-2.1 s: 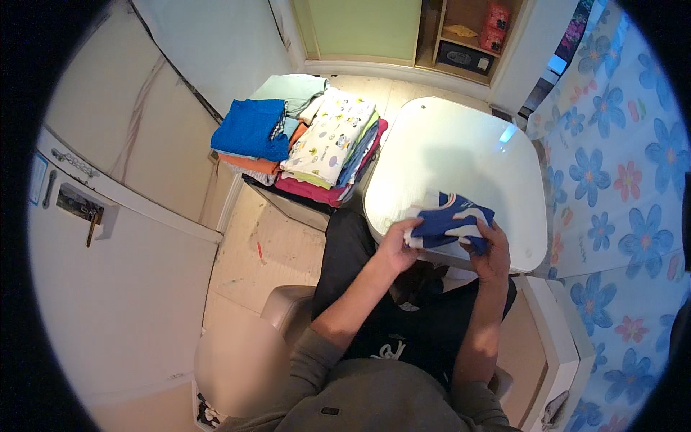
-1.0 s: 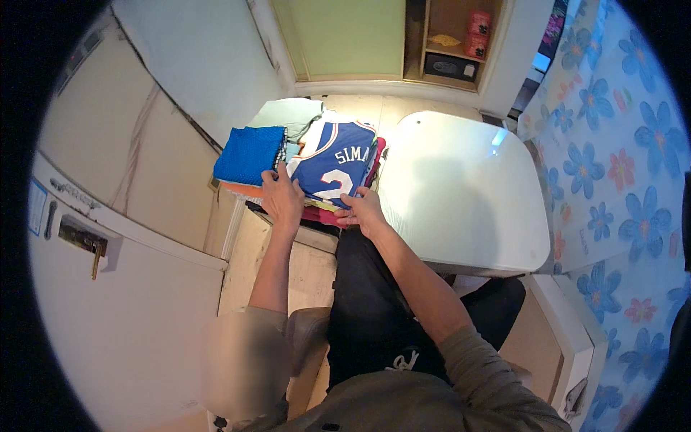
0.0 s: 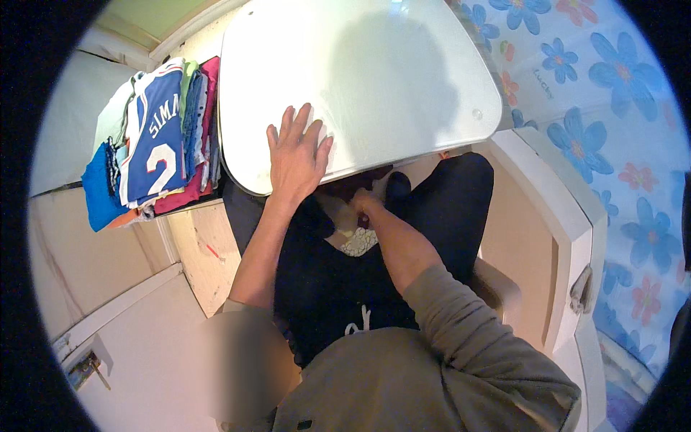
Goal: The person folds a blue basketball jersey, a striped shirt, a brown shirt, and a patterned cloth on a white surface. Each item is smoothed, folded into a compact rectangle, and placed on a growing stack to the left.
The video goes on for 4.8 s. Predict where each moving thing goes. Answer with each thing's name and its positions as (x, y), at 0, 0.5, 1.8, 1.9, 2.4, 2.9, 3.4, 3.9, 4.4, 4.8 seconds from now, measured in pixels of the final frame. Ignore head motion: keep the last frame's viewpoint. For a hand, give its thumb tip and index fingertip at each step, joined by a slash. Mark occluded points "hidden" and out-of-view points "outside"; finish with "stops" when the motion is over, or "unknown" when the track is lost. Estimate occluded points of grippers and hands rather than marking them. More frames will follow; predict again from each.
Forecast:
denim shorts with striped waistband: hidden hidden (108, 101) (109, 38) (272, 81) (292, 73) (314, 64) (374, 34) outside (421, 70)
brown long-sleeved shirt: hidden hidden (166, 327) (109, 299) (202, 224) (202, 224) (202, 224) (227, 144) (249, 109) (289, 20)
left hand: (327, 140)/(314, 122) (315, 146)/(311, 132) (194, 162)/(204, 143) (190, 159)/(201, 137) (233, 139)/(220, 134) (254, 128)/(236, 107) (268, 119)/(264, 107) (302, 130)/(276, 101) (267, 115)/(259, 98) (293, 43)/(286, 33)
right hand: (352, 207)/(357, 205) (384, 178)/(390, 175) unknown

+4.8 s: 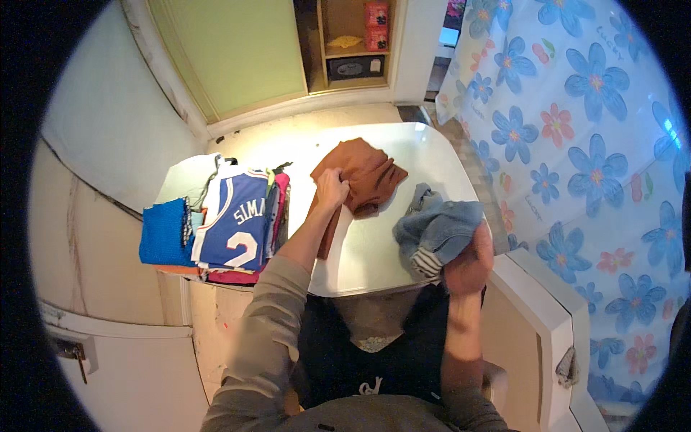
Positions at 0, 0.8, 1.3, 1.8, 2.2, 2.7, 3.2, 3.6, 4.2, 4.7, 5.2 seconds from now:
denim shorts with striped waistband: (435, 230) (402, 191) (398, 232) (367, 258) (360, 270) (393, 249) (403, 257) (398, 258) (382, 254) (372, 283) (388, 282)
brown long-sleeved shirt: (360, 178) (403, 190) stops
left hand: (346, 181)/(341, 170) (403, 245)/(373, 205) (338, 205)/(343, 188) (360, 203)/(356, 201) (353, 235)/(353, 222) (341, 244)/(357, 210) (336, 204)/(331, 195) (359, 208)/(339, 209) (350, 250)/(353, 240) (356, 257)/(351, 235) (386, 272)/(372, 208)
right hand: (487, 224)/(467, 205) (471, 194)/(450, 177) (490, 179)/(484, 186) (410, 230)/(436, 206) (391, 222)/(393, 193) (476, 173)/(477, 163) (484, 201)/(479, 187) (459, 205)/(473, 206) (365, 275)/(375, 264) (380, 263)/(392, 214) (386, 240)/(397, 218)

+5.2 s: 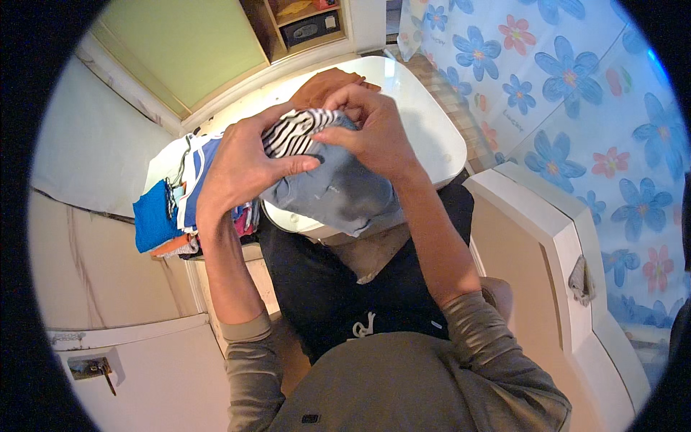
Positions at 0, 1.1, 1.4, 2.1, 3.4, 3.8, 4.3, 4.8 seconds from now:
denim shorts with striped waistband: (329, 178) (364, 170) (417, 156) (363, 168) (375, 168) stops
left hand: (320, 165)/(300, 113) (319, 152)/(310, 139) (359, 168)/(360, 168) (297, 185)/(277, 169) (325, 184)/(318, 172) (326, 188)/(319, 177) (326, 187)/(319, 175) (340, 186)/(333, 168)
right hand: (316, 136)/(322, 114) (431, 142)/(432, 133) (440, 97)/(442, 89) (362, 154)/(366, 144) (448, 158)/(461, 160) (438, 159)/(454, 158) (448, 160)/(459, 159) (448, 148)/(457, 145)

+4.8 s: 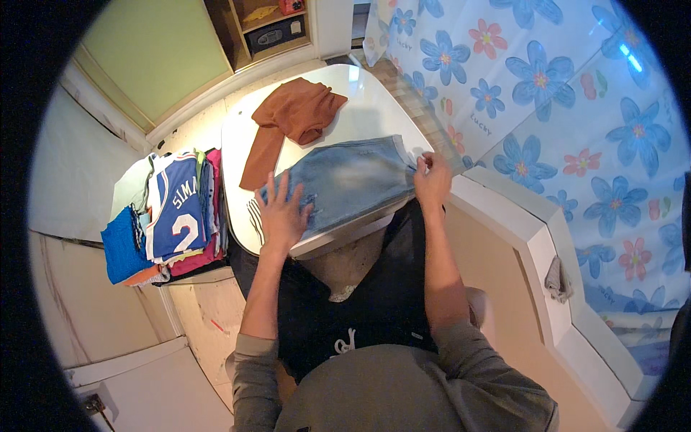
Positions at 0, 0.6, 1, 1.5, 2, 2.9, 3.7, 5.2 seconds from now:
denim shorts with striped waistband: (340, 184) (333, 187) (328, 188) (327, 192) (334, 188) (330, 194) (350, 175) (197, 176)
left hand: (308, 205)/(300, 186) (318, 210)/(310, 192) (321, 206)/(312, 189) (293, 247)/(302, 250) (268, 228)/(245, 224) (258, 237)/(262, 235) (384, 199)/(377, 183) (154, 186)/(171, 173)
right hand: (417, 160)/(426, 156) (364, 152)/(378, 130) (326, 183)/(329, 161) (322, 182)/(329, 157) (303, 193)/(304, 170) (299, 190)/(300, 169) (380, 166)/(387, 157) (235, 145)/(227, 144)

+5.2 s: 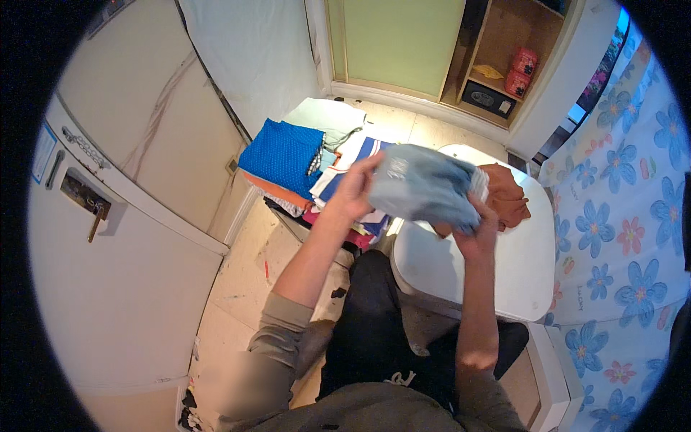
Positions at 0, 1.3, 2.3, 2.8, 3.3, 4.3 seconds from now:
denim shorts with striped waistband: (426, 186) (330, 113) stops
brown long-sleeved shirt: (503, 197) (494, 190) (531, 283) (516, 274) (508, 259) (494, 283)
left hand: (382, 153)/(401, 158) (439, 212)/(437, 205) (494, 311)/(508, 266) (479, 273)/(487, 255) (463, 183)/(472, 166) (505, 229)/(508, 193)
right hand: (474, 197)/(464, 187) (484, 207)/(492, 197) (571, 251)/(558, 245) (578, 245)/(565, 237) (534, 257)/(544, 229) (477, 291)/(491, 258)

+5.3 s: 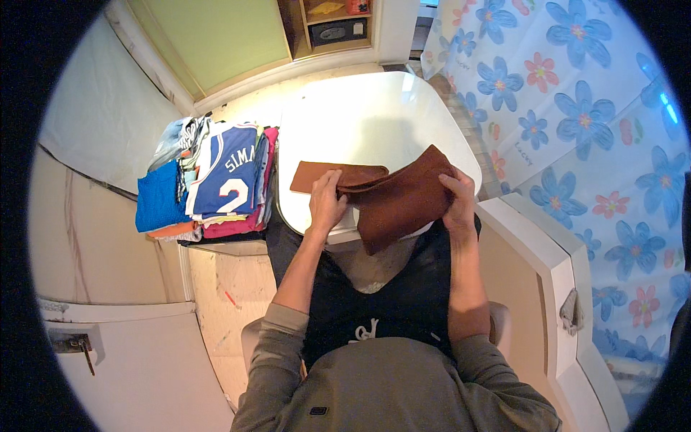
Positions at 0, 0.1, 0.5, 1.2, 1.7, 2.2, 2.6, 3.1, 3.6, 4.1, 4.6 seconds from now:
brown long-sleeved shirt: (397, 198) (404, 202) (402, 191) (381, 195) (375, 160) (372, 166) (372, 165) (372, 164) (371, 162) (376, 165) (369, 161)
left hand: (342, 197)/(338, 173) (342, 198)/(345, 179) (322, 167)/(329, 158) (289, 175)/(282, 162) (310, 102)/(301, 94) (361, 161)/(351, 148) (359, 174)/(347, 161) (346, 167)/(335, 153) (339, 152)/(330, 141) (424, 141)/(420, 130) (387, 107)/(390, 109)
right hand: (440, 175)/(431, 166) (446, 175)/(441, 170) (483, 153)/(482, 150) (523, 150)/(523, 151) (433, 88)/(443, 82) (390, 164)/(398, 145) (393, 167)/(404, 150) (391, 177)/(405, 163) (400, 133)/(409, 121) (463, 133)/(464, 137) (424, 109)/(424, 95)

